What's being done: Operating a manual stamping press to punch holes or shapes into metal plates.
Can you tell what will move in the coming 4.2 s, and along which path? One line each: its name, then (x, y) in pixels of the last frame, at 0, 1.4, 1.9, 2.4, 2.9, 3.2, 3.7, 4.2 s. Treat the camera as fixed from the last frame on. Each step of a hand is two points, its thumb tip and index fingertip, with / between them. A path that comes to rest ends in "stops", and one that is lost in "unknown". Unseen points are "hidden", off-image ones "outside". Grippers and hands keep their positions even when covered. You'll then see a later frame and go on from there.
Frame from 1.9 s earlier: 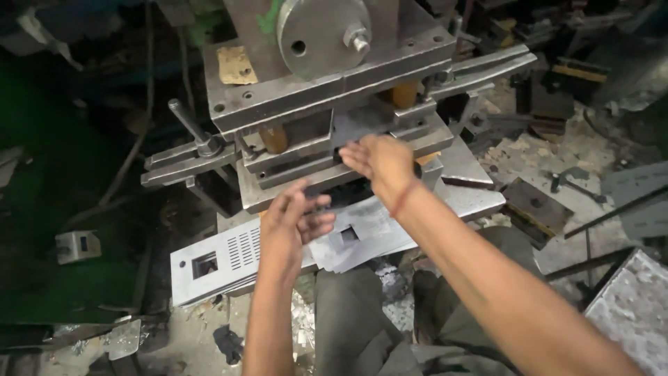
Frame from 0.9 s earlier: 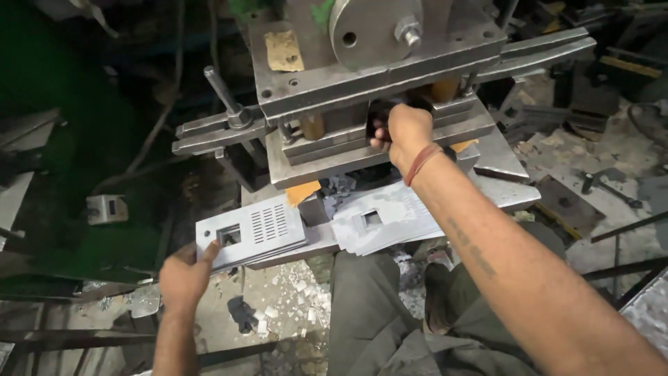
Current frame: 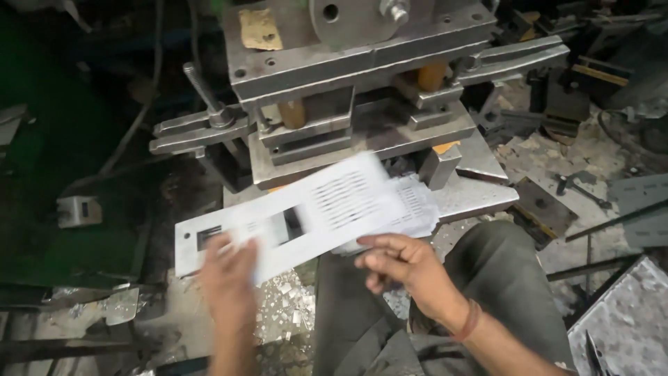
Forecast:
slotted metal plate: (308, 214) (369, 99) (366, 154) (389, 215) stops
slotted metal plate: (209, 232) (209, 232) (203, 242) (332, 204) (371, 111) (370, 102) (370, 100) (363, 99)
left hand: (247, 247)/(235, 235) (198, 249)/(190, 237) (166, 255)/(135, 263) (283, 229)/(280, 220) (302, 167)/(312, 164) (299, 238)/(310, 225) (297, 275)/(305, 263) (198, 249)/(195, 239)
right hand: (373, 256)/(364, 240) (369, 118)/(357, 117) (403, 174)/(399, 182) (389, 240)/(380, 233) (380, 125)/(369, 128) (376, 116)/(362, 114) (382, 109)/(370, 108) (377, 117)/(363, 114)

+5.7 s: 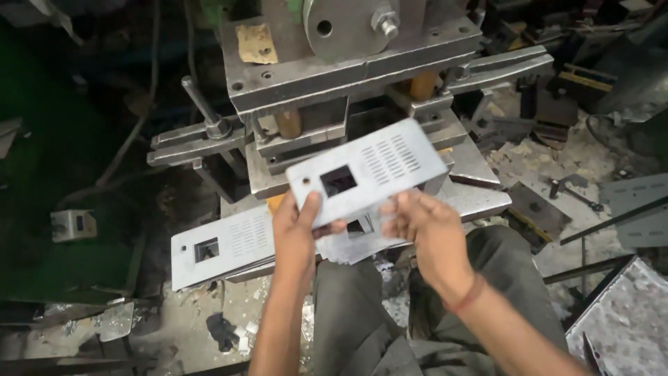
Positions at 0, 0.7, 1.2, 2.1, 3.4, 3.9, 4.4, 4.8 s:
slotted metal plate: (365, 172) (369, 101) (376, 128) (396, 208) (396, 208) (396, 208) hidden hidden
slotted metal plate: (225, 245) (225, 245) (225, 236) (320, 215) (371, 101) (378, 145) (390, 211) (390, 211)
slotted metal plate: hidden hidden hidden (220, 244) (225, 237) (156, 257) (296, 232) (376, 137)
left hand: (312, 193)/(314, 185) (291, 245)/(302, 231) (188, 252)/(167, 275) (263, 252)/(270, 239) (189, 250)/(174, 260) (94, 280)/(101, 273) (245, 263)/(248, 246) (315, 162)/(324, 162)
right hand: (400, 197)/(391, 196) (376, 118)/(363, 115) (372, 119)/(359, 117) (397, 243)/(390, 251) (373, 121)/(360, 120) (379, 120)/(364, 112) (401, 242)/(396, 255) (399, 151)/(392, 154)

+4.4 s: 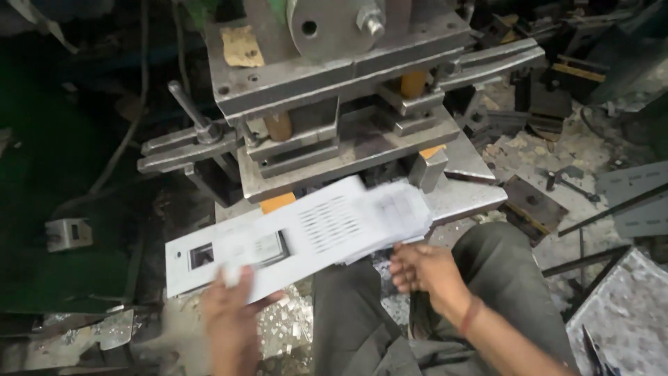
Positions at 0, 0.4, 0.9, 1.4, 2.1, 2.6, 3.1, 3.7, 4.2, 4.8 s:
slotted metal plate: (292, 238) (369, 142) (372, 101) (363, 108) (363, 166) (367, 225) (367, 225) (367, 225) (367, 225) hidden
slotted metal plate: (211, 251) (211, 251) (211, 251) (211, 251) (131, 284) (372, 178) (359, 110) (361, 105) (365, 150) (371, 220)
slotted metal plate: hidden hidden hidden hidden (230, 246) (230, 246) (230, 246) (230, 246) (230, 243) (224, 272)
left hand: (242, 271)/(245, 253) (309, 167)/(319, 167) (285, 266)/(294, 249) (183, 262)/(153, 259) (110, 309)/(122, 302) (319, 200)/(324, 189) (309, 250)/(320, 238) (234, 268)/(235, 256) (197, 258)/(180, 264) (175, 314)/(166, 300)
right hand: (398, 244)/(394, 258) (394, 154)/(387, 156) (374, 123)/(362, 120) (370, 127)/(358, 123) (391, 184)/(386, 192) (398, 208)/(384, 207) (379, 132)/(368, 122) (367, 121)/(355, 121) (379, 118)/(364, 122) (400, 248)/(397, 267)

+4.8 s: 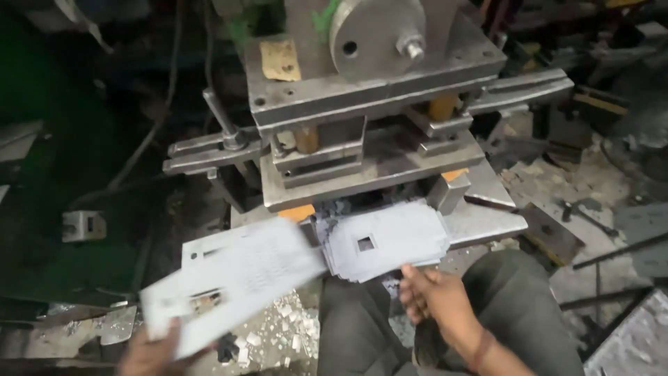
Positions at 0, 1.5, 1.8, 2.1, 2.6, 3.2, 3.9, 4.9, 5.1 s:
slotted metal plate: (232, 282) (382, 131) (384, 153) (387, 184) (397, 243) (397, 243) (397, 243) hidden hidden
slotted metal plate: (214, 245) (214, 245) (236, 254) (160, 288) (391, 207) (382, 121) hidden (391, 235) (391, 235)
slotted metal plate: hidden hidden hidden (259, 253) (259, 253) (259, 253) (227, 253) (394, 183) (393, 150)
left hand: (180, 321)/(172, 307) (201, 267)/(171, 264) (193, 263)/(166, 268) (81, 320)/(80, 314) (332, 228)/(331, 215) (329, 258)/(338, 243) (192, 262)/(166, 272) (330, 194)/(334, 188) (322, 167)/(339, 171)
right hand: (409, 268)/(405, 286) (390, 146)/(377, 142) (401, 138)/(384, 140) (414, 207)/(401, 208) (417, 243)/(406, 242) (391, 137)/(380, 134) (387, 140)/(373, 135) (422, 205)/(412, 203) (407, 152)/(401, 153)

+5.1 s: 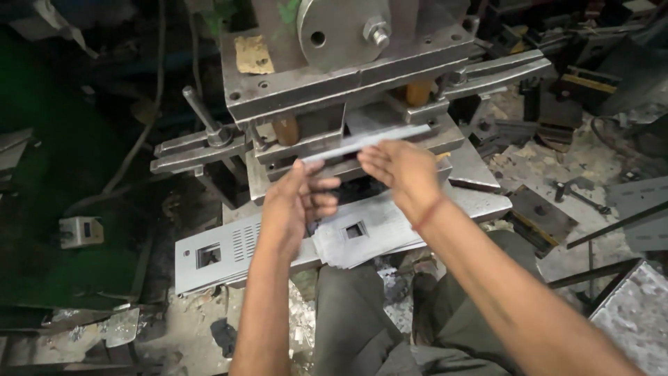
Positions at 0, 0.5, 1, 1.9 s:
slotted metal plate: (365, 141) (360, 117) (360, 119) (368, 226)
slotted metal plate: (225, 252) (225, 252) (199, 254) (190, 277)
left hand: (296, 162)/(316, 165) (231, 258)/(235, 245) (158, 267)/(150, 288) (137, 316)/(133, 318)
right hand: (382, 143)/(378, 144) (368, 131)/(354, 130) (374, 128)/(361, 123) (394, 271)/(390, 281)

